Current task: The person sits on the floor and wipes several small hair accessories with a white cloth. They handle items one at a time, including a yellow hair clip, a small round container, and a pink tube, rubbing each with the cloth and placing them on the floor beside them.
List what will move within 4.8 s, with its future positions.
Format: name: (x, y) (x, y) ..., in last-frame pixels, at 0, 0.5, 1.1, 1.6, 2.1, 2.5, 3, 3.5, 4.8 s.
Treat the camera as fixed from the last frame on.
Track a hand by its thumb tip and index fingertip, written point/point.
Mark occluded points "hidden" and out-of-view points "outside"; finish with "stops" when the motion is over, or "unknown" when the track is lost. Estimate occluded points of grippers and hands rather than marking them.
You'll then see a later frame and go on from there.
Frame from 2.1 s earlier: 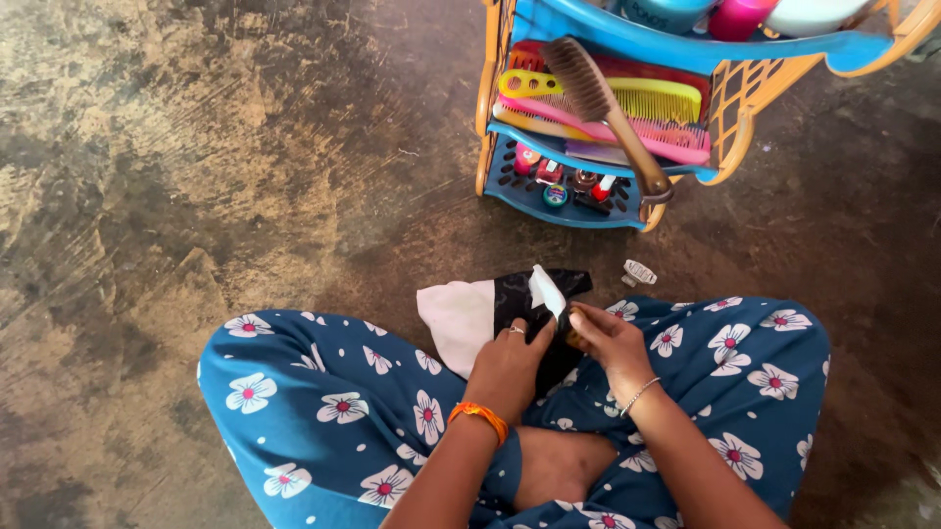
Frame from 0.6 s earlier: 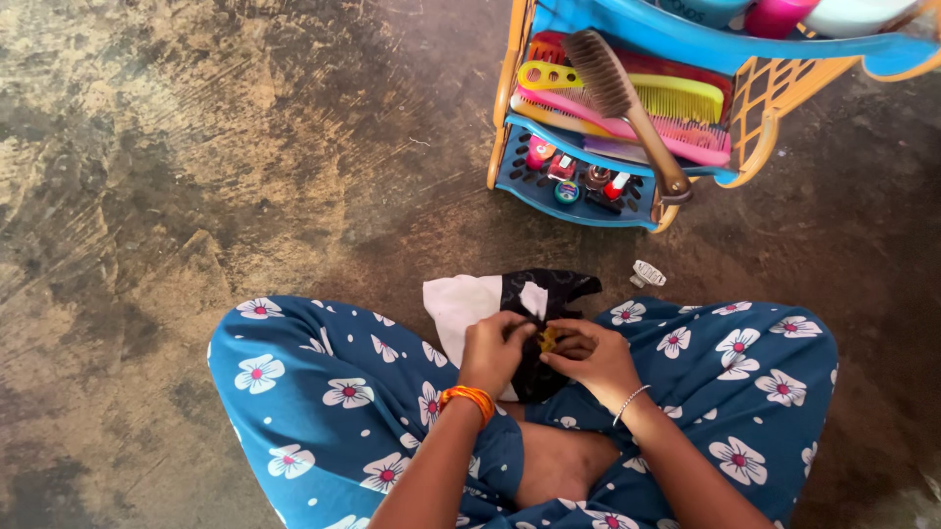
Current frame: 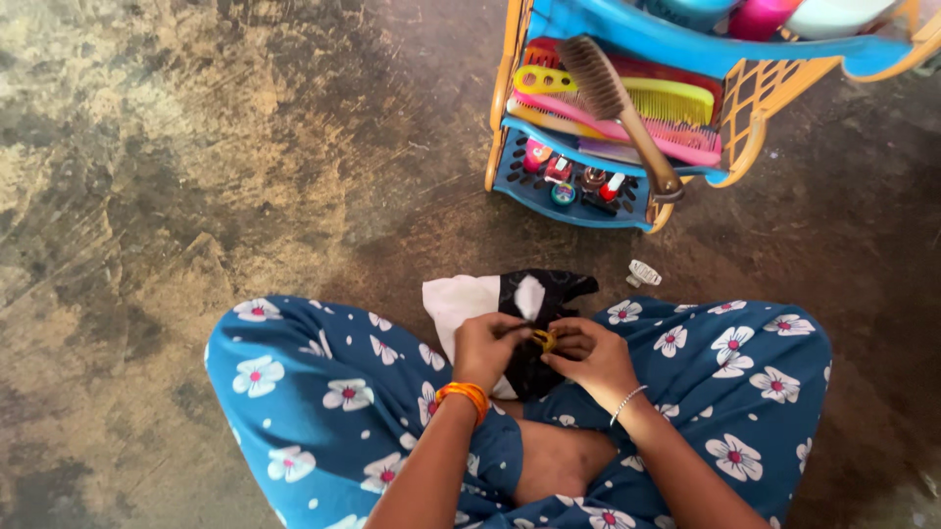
black and white cloth: (507, 309) (510, 311) (510, 316) (509, 312) (509, 311) (518, 324) (517, 323) (519, 322) (511, 328)
yellow hair clip: (544, 339) (542, 340) (554, 335) (543, 345) (548, 327) (648, 289) (677, 264) (678, 259) hidden
left hand: (527, 331)/(522, 324) (538, 347)/(526, 331) (522, 317)/(532, 330) (532, 328)/(527, 326) (522, 331)/(513, 321) (510, 326)/(502, 325) (508, 326)/(499, 322) (509, 325)/(501, 321) (487, 308)/(491, 308)
right hand: (549, 358)/(551, 328) (550, 356)/(554, 315) (552, 345)/(549, 324) (546, 360)/(550, 326) (556, 343)/(560, 316) (640, 300)/(644, 275) (684, 252)/(682, 250) (667, 268)/(676, 247) (590, 226)/(594, 213)

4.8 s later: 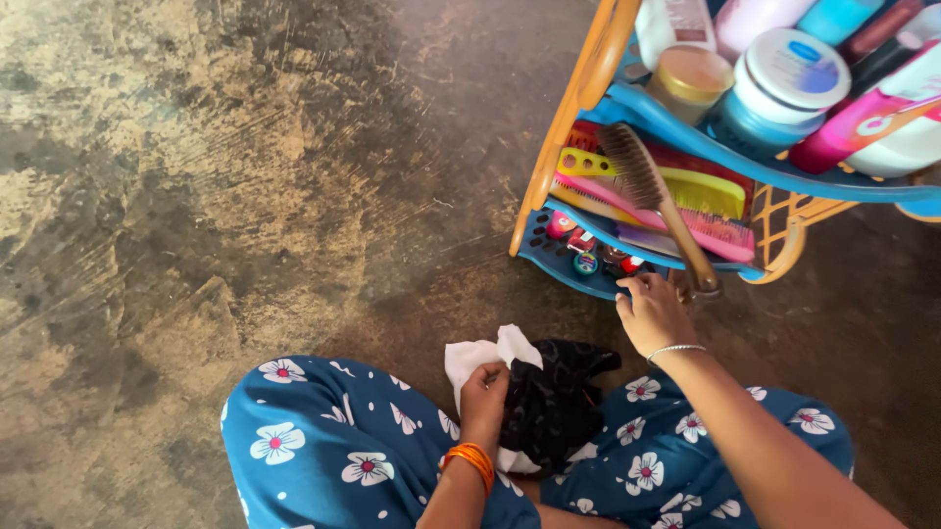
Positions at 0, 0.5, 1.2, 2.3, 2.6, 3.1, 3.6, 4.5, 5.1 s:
black and white cloth: (529, 391) (530, 393) (534, 384) (535, 391) (534, 396) (533, 392) (537, 400) (536, 395) (541, 406)
black hair clip: hidden (620, 276) hidden (587, 412) (583, 422) (583, 410) (585, 403) (581, 417) (575, 403)
left hand: (506, 368)/(509, 368) (508, 369)/(512, 368) (528, 390)/(529, 387) (554, 408)/(548, 409) (562, 421)/(556, 427) (549, 415)/(548, 405) (536, 388)/(542, 378) (550, 424)/(555, 411) (536, 403)/(512, 361)
right hand: (619, 297)/(622, 284) (632, 303)/(621, 291) (566, 464)/(556, 440) (584, 421)/(588, 403) (577, 437)/(578, 419) (580, 420)/(580, 403) (577, 416)/(580, 397) (576, 424)/(576, 416) (588, 408)/(579, 404)

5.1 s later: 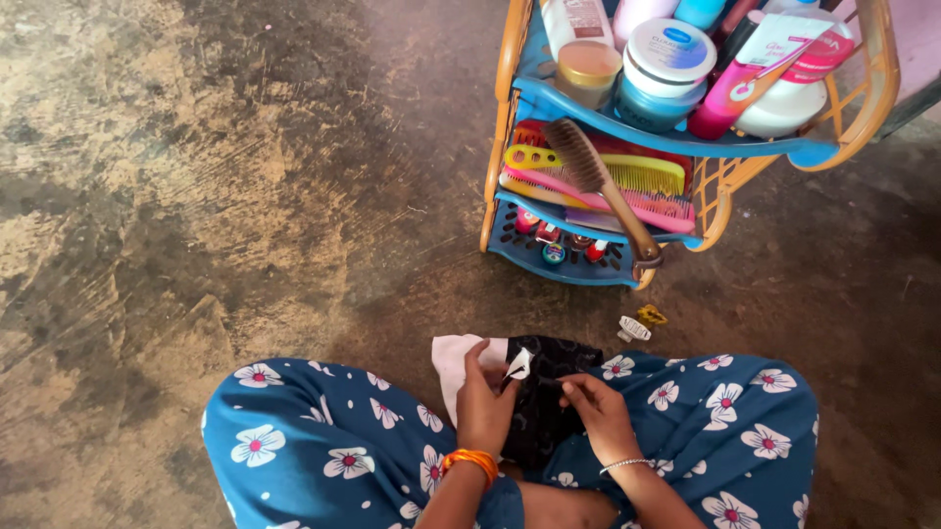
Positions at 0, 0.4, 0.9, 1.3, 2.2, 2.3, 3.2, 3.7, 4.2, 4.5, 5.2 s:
black hair clip: (554, 382) (564, 388) (553, 402) (553, 402) (561, 388) (565, 393) (565, 402) (549, 402) (573, 354) (586, 327) (548, 398)
left hand: (514, 383)/(489, 346) (538, 389)/(534, 370) (535, 396)/(529, 378) (537, 395)/(531, 379) (531, 397)/(537, 381) (531, 404)/(540, 393) (540, 404)/(541, 384) (514, 383)/(519, 390) (496, 369)/(490, 367) (486, 368)/(495, 379) (520, 391)/(521, 367)
right hand: (566, 385)/(558, 383) (558, 390)/(561, 381) (547, 416)/(554, 396) (550, 415)/(555, 398) (557, 399)/(561, 382) (560, 401)/(561, 385) (557, 411)/(551, 390) (544, 416)/(547, 396) (571, 371)/(571, 362) (569, 353)/(571, 331) (540, 403)/(537, 377)

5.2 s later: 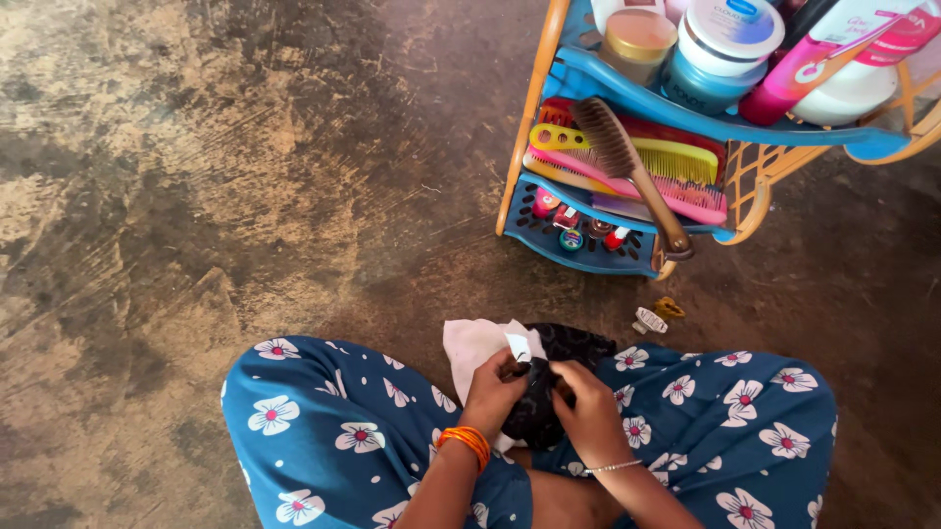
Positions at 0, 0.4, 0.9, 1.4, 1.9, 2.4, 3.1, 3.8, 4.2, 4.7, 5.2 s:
black hair clip: (560, 385) (565, 384) (555, 377) (563, 387) (705, 313) (685, 316) (674, 326) stops
small round teal container: (570, 240) (570, 240) (570, 240) (570, 240) (570, 240) (570, 240) (570, 240) (570, 240) (572, 231) (555, 312) (557, 347)
left hand: (529, 377)/(531, 352) (535, 378)/(536, 370) (513, 366)/(512, 366) (524, 379)/(527, 369) (513, 368)/(514, 360) (514, 369)/(514, 362) (489, 352)/(492, 340) (488, 337)/(490, 329) (488, 326)/(502, 324) (500, 336)/(514, 329) (554, 395)/(554, 382)
right hand: (552, 390)/(550, 364) (556, 399)/(560, 371) (555, 387)/(560, 369) (552, 399)/(556, 384) (695, 322)/(703, 302) (679, 324)/(689, 312) (669, 333)/(682, 303) (543, 265)/(560, 226) (540, 259)/(558, 232) (552, 335)/(542, 323) (564, 420)/(563, 365)

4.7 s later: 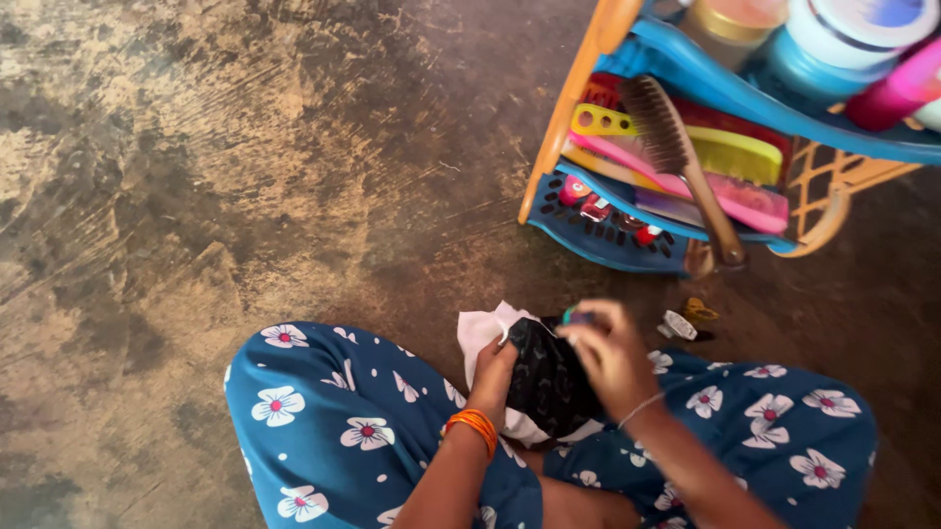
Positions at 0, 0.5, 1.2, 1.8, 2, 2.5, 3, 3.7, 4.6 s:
small round teal container: (579, 319) (579, 355) (579, 406) (575, 407) (568, 402) (580, 393) (579, 400) (580, 396) hidden
left hand: (517, 339)/(532, 331) (572, 403)/(571, 389) (551, 385)/(546, 391) (550, 378)/(545, 390) (537, 379)/(536, 373) (564, 387)/(557, 369) (560, 390)/(558, 381) (564, 393)/(544, 352) (569, 403)/(568, 391)
right hand: (575, 343)/(566, 331) (583, 432)/(586, 376) (578, 429)/(588, 372) (575, 430)/(588, 370) (573, 426)/(591, 369) (577, 415)/(602, 365) (580, 425)/(590, 370) (580, 423)/(594, 366) (582, 429)/(584, 373)

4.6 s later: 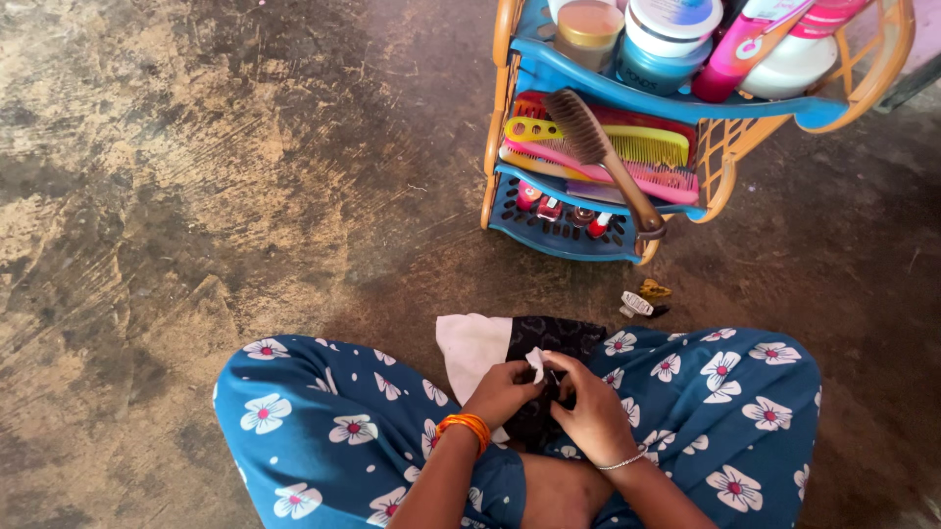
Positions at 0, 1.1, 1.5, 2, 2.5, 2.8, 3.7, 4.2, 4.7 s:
small round teal container: hidden hidden (551, 386) (556, 385) hidden hidden (550, 369) (594, 325) (696, 264)
left hand: (541, 385)/(542, 375) (544, 388)/(543, 380) (533, 371)/(527, 387) (531, 375)/(528, 380) (549, 392)/(539, 362) (538, 375)/(532, 371) (537, 384)/(532, 379) (525, 366)/(527, 375) (527, 362)/(533, 371)
right hand: (553, 407)/(549, 353) (555, 407)/(557, 346) (548, 404)/(552, 348) (551, 404)/(552, 345) (563, 400)/(556, 353) (552, 407)/(543, 357) (554, 397)/(545, 355) (586, 340)/(598, 304) (689, 271)/(707, 261)

